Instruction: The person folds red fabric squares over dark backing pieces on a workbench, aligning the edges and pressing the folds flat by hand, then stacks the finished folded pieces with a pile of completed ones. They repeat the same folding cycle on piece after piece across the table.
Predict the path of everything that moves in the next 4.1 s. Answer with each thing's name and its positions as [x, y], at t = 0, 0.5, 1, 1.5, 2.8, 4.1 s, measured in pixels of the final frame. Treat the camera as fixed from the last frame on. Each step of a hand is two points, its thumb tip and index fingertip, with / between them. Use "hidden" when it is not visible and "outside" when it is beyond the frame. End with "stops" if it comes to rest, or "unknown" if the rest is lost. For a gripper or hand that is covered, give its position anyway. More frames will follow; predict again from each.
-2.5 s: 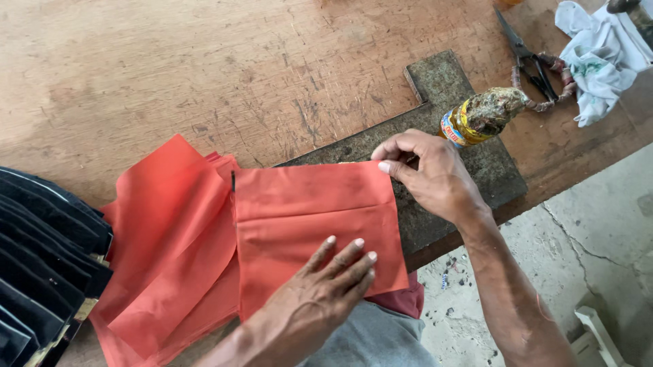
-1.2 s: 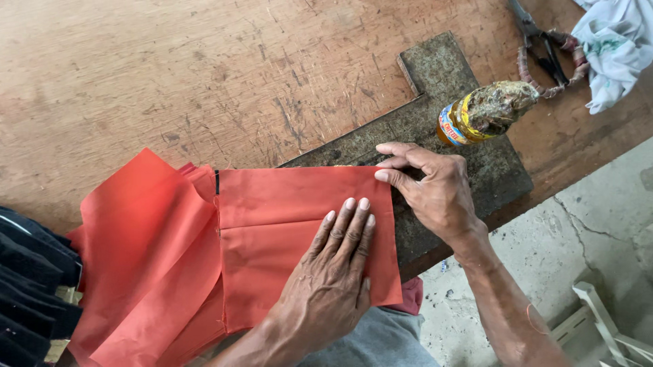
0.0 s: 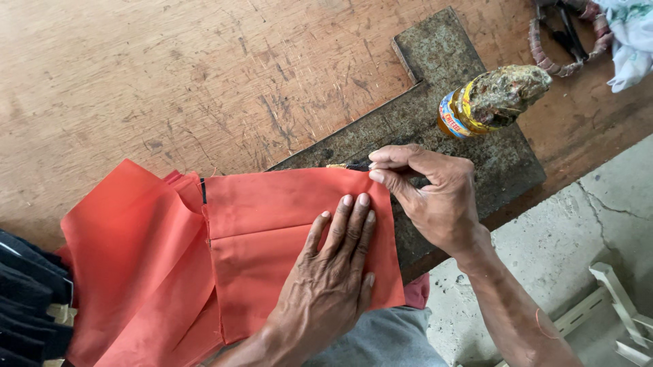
red fabric square with dark backing: [302, 248] [309, 242] [309, 242] [300, 222] [311, 226] [312, 224]
left hand: [370, 274]/[365, 213] [352, 323]/[368, 249] [332, 320]/[357, 262] [283, 332]/[299, 285] [361, 254]/[368, 213] [386, 327]/[391, 283]
right hand: [376, 171]/[379, 156] [376, 162]/[378, 145] [366, 170]/[372, 143] [373, 163]/[379, 138] [373, 161]/[381, 139] [373, 192]/[382, 137]

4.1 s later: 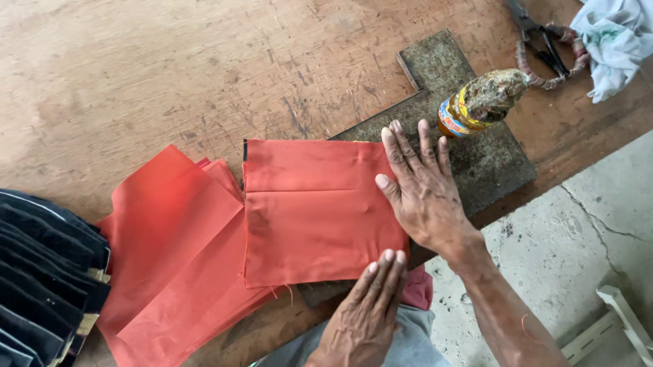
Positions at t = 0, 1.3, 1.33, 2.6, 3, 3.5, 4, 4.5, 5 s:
red fabric square with dark backing: [324, 212] [344, 160] [342, 160] [354, 211] [361, 216] [356, 215] [354, 217] [355, 252] [356, 246]
left hand: [391, 315]/[396, 271] [373, 304]/[384, 257] [373, 307]/[389, 262] [344, 163]/[348, 120] [335, 209]/[333, 168] [327, 311]/[343, 290] [319, 317]/[338, 288] [338, 320]/[343, 320] [337, 319]/[350, 314]
right hand: [380, 182]/[389, 134] [394, 246]/[397, 197] [393, 245]/[396, 195] [384, 130]/[377, 121] [375, 144]/[377, 115] [383, 133]/[382, 122] [387, 130]/[388, 121] [382, 158]/[382, 147] [380, 148]/[381, 137]

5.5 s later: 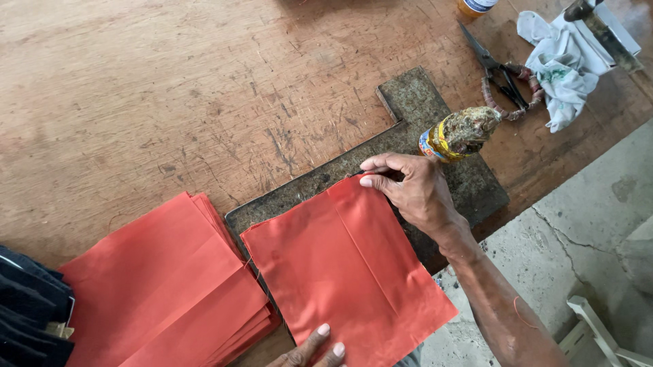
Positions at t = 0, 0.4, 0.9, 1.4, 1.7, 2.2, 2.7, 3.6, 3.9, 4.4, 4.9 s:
red fabric square with dark backing: [347, 278] [347, 279] [349, 282] [354, 282] [355, 279] [356, 274] [364, 273] [365, 262] stops
left hand: [324, 355]/[332, 336] [321, 363]/[331, 340] [334, 357]/[333, 332] [337, 355]/[336, 328] [360, 253]/[360, 210] [366, 250]/[362, 204] [376, 246]/[358, 196] [359, 266]/[341, 210] [363, 269]/[344, 212] stops
right hand: [363, 181]/[365, 166] [363, 180]/[366, 166] [364, 181]/[366, 167] [362, 183]/[366, 167] [362, 183]/[365, 167] [360, 182]/[373, 165] [370, 163]/[375, 165] [364, 191]/[361, 183] [362, 195]/[366, 184] [361, 189]/[366, 183] [356, 199]/[365, 189]

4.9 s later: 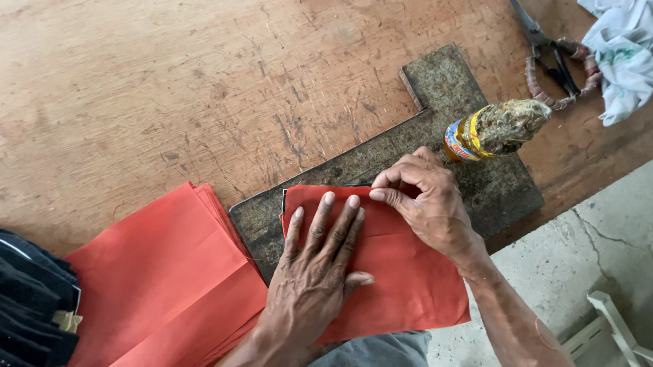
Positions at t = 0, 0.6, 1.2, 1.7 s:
left hand: [375, 276]/[356, 211] [374, 276]/[352, 212] [373, 271]/[356, 205] [358, 257]/[337, 197]
right hand: [370, 196]/[380, 185] [369, 189]/[377, 184] [367, 189]/[392, 159] [400, 162]/[415, 148]

